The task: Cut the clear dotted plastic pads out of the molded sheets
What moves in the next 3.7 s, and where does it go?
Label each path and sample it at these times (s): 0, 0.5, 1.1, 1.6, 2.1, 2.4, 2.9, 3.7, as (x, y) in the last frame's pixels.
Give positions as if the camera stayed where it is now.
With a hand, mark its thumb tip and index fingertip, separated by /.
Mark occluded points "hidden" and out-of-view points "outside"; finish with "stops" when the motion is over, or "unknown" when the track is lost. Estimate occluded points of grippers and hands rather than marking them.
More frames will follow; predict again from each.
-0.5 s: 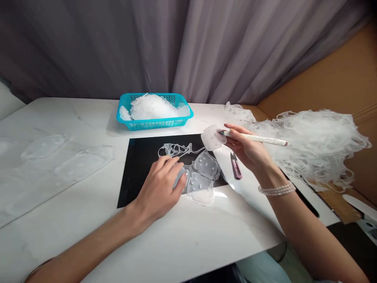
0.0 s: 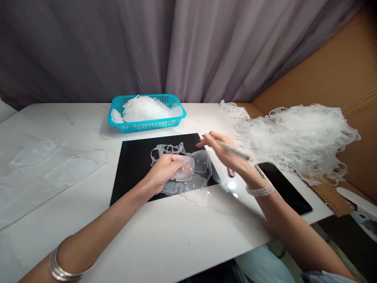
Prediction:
white craft knife: (231, 149) (213, 162) (217, 160) (218, 159) (223, 157) (231, 155) (219, 176) (246, 148)
clear dotted plastic pad: (183, 167) (188, 161) (173, 170) (175, 170) (180, 166) (185, 160) (175, 163) (139, 91)
left hand: (191, 162)/(193, 164) (192, 156)/(193, 156) (168, 156)/(180, 156) (166, 157)/(178, 156) (167, 158)/(178, 157) (166, 159)/(177, 157) (166, 152)/(183, 159) (151, 100)/(140, 84)
right hand: (204, 137)/(209, 148) (198, 149)/(204, 149) (184, 162)/(202, 159) (185, 160)/(201, 157) (189, 155)/(206, 154) (196, 150)/(211, 151) (188, 159)/(205, 167) (223, 129)/(223, 130)

